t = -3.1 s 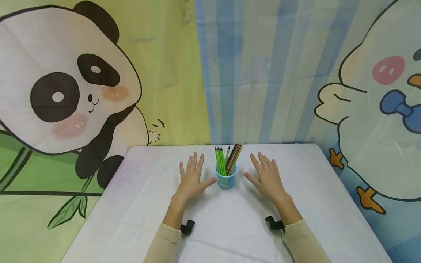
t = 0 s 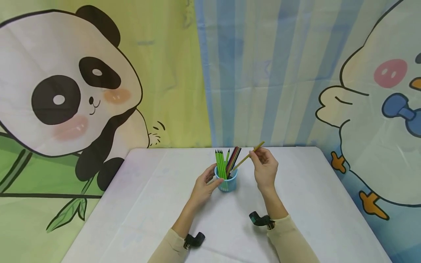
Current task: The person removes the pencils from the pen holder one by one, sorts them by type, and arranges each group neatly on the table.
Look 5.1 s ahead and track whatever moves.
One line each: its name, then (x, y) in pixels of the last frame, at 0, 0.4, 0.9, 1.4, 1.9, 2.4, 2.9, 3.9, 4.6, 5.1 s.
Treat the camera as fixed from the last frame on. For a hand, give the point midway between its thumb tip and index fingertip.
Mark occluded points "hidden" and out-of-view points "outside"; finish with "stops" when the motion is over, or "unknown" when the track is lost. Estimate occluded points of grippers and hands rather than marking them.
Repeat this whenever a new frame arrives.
yellow pencil: (247, 157) (255, 155) (258, 158) (254, 164) (253, 170) (250, 178) (251, 183) (248, 184) stops
right hand: (251, 151) (258, 148) (260, 149) (254, 154) (252, 160) (249, 168) (248, 168) (244, 174) (244, 177) (245, 166)

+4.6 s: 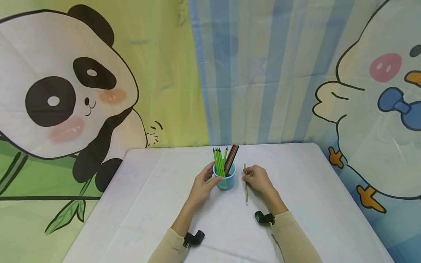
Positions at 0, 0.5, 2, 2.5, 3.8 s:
right hand: (242, 175) (243, 164) (231, 160) (230, 160) (241, 154)

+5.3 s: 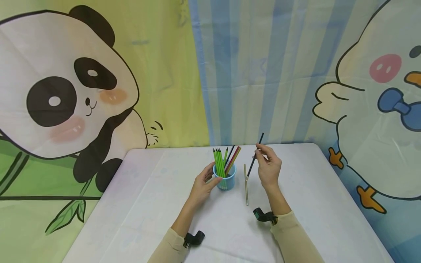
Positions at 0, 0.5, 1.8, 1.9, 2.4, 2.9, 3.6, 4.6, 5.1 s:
dark blue pencil: (255, 156) (253, 163) (252, 183) (252, 183) (251, 183) (251, 184) stops
right hand: (256, 149) (252, 155) (248, 175) (247, 175) (246, 176) (247, 177) (246, 176) (248, 152) (244, 153)

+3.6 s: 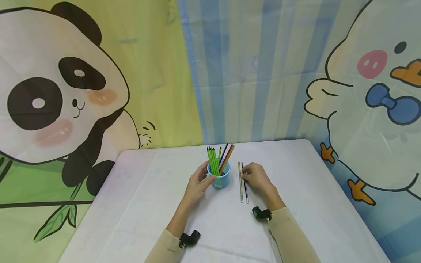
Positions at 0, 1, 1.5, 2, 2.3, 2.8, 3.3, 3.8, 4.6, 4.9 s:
right hand: (241, 174) (242, 150) (237, 151) (235, 152) (233, 153) (230, 154) (227, 154) (225, 156) (229, 154) (234, 150)

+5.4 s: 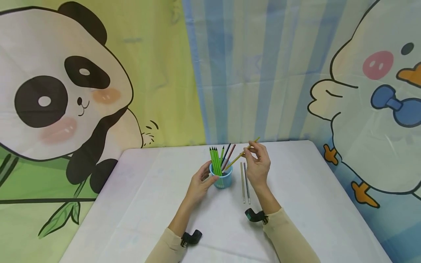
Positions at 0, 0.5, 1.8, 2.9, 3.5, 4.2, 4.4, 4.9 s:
yellow pencil: (241, 155) (248, 156) (250, 163) (252, 178) (252, 180) stops
right hand: (245, 146) (250, 146) (248, 151) (248, 166) (247, 170) stops

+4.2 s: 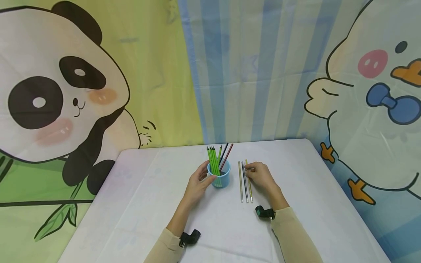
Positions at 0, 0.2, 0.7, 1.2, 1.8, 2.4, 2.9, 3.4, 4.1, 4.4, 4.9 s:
red pencil: (226, 158) (226, 158) (226, 158) (226, 158) (226, 158) (226, 158) (226, 158) (227, 157) (233, 156) (237, 153) (246, 150)
right hand: (244, 171) (244, 171) (244, 171) (244, 172) (244, 171) (235, 157) (227, 156) (224, 156) (233, 150) (238, 148) (248, 143)

